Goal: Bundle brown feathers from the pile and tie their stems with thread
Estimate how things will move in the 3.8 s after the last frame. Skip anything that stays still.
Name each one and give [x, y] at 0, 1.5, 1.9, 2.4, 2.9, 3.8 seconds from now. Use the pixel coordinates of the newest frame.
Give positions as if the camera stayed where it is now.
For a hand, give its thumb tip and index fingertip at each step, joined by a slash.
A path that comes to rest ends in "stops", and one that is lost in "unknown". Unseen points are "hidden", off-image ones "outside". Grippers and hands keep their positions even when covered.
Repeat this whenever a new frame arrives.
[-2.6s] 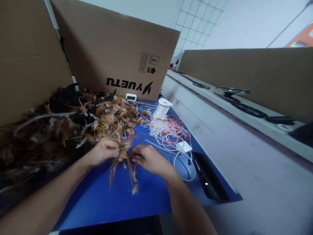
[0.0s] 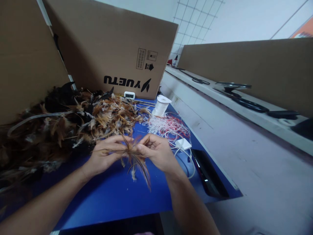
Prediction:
left hand: [127, 152]/[131, 150] [127, 151]/[128, 154] [126, 153]/[130, 153] [127, 153]/[131, 153] [127, 154]/[132, 154] [127, 152]/[125, 161]
right hand: [136, 146]/[140, 148] [137, 149]/[140, 146] [141, 150]/[135, 156] [137, 154]/[136, 160] [137, 157]/[137, 162] [153, 138]/[154, 132]

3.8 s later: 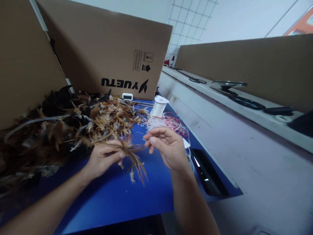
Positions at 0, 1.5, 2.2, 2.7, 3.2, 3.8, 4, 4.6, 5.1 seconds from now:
bunch of brown feathers: [126, 149] [115, 132] [119, 133] [120, 133] stops
short piece of white thread: hidden hidden [151, 135] [149, 136] [146, 136] [130, 142] stops
left hand: [124, 154]/[123, 163] [114, 141]/[111, 148] [117, 143]/[114, 148] [117, 144]/[115, 148] [117, 143]/[116, 148] [122, 145]/[121, 149] [123, 146]/[123, 149] [123, 146]/[124, 149] [122, 145]/[122, 147]
right hand: [150, 139]/[151, 133] [151, 137]/[149, 140] [153, 138]/[154, 135] [156, 128]/[156, 131] [155, 131]/[155, 128] [136, 141]/[133, 140] [137, 141]/[133, 141] [136, 143]/[130, 145] [137, 144]/[130, 146]

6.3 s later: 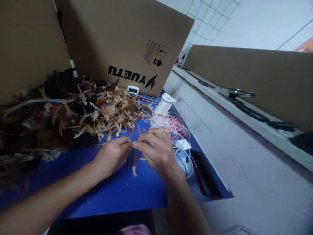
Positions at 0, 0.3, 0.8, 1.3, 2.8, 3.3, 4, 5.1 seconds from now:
bunch of brown feathers: [137, 138] [147, 158] [132, 130] hidden [132, 133] [142, 142] [137, 131] [140, 131]
short piece of white thread: [134, 146] [138, 148] [131, 141] [134, 145] [129, 137] [132, 141] [130, 139] [133, 141]
left hand: [132, 149]/[136, 152] [135, 156]/[142, 160] [127, 137]/[129, 140] unknown
right hand: [138, 145]/[134, 146] [138, 140]/[138, 140] [134, 143]/[134, 145] [134, 142]/[133, 143] [132, 138]/[130, 140] [134, 140]/[134, 140] [132, 136]/[135, 138] [135, 137]/[140, 138]

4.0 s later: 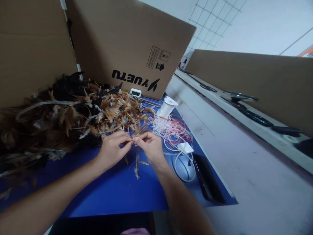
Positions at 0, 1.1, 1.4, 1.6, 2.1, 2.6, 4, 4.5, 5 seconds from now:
bunch of brown feathers: [140, 133] [143, 133] [142, 135] [142, 134] [142, 133] [138, 134] [133, 145] [130, 154] [124, 155]
left hand: [133, 141]/[135, 144] [141, 149]/[137, 149] [139, 145]/[135, 150] [135, 141]/[134, 143] [135, 140]/[134, 140] [132, 146]/[138, 146] [132, 138]/[131, 139] stops
right hand: [135, 138]/[138, 140] [138, 139]/[143, 140] [137, 139]/[142, 141] [138, 140]/[144, 141] [138, 141]/[142, 142] [136, 145]/[140, 145] [138, 142]/[138, 142] [137, 143]/[137, 142] [136, 144]/[135, 144]

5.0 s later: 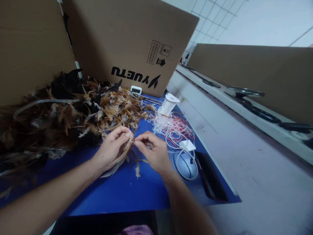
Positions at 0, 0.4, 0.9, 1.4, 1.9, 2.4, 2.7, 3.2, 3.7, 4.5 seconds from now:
bunch of brown feathers: [124, 154] [124, 154] [122, 149] [125, 154] [129, 150] [134, 142] [136, 136] [136, 133] [138, 130] [134, 128]
short piece of white thread: [133, 139] [133, 139] [134, 139] [137, 141] stops
left hand: [133, 134]/[130, 135] [133, 133]/[130, 134] [133, 134]/[131, 135] [135, 138]/[134, 139] [135, 142]/[137, 142] [133, 144]/[137, 144] [133, 142]/[137, 142] [134, 141]/[133, 139] [136, 145]/[141, 142] [137, 143]/[138, 143]
right hand: [136, 142]/[135, 142] [135, 142]/[134, 143] [136, 142]/[137, 142] [138, 142]/[139, 141] [139, 140]/[141, 141] [136, 142]/[141, 141] [136, 143]/[142, 142] [136, 143]/[142, 142] [139, 142]/[143, 141] [138, 143]/[141, 142]

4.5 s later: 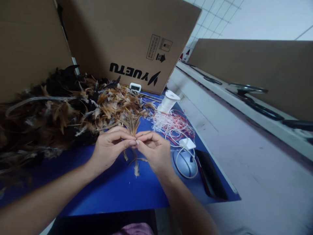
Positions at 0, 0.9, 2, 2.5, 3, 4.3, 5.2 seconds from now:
bunch of brown feathers: [132, 126] [136, 132] [137, 134] [139, 137] [140, 139] [140, 149] [140, 151]
left hand: [135, 142]/[137, 142] [140, 138]/[137, 140] [141, 140]/[137, 144] [141, 147]/[137, 148] [141, 149]/[138, 149] [140, 169]/[139, 167] [140, 165]/[138, 163]
right hand: [136, 141]/[139, 141] [138, 139]/[142, 139] [143, 139]/[143, 140] [143, 143]/[141, 145] [142, 143]/[143, 143] [138, 165]/[137, 156] [140, 160]/[141, 161]

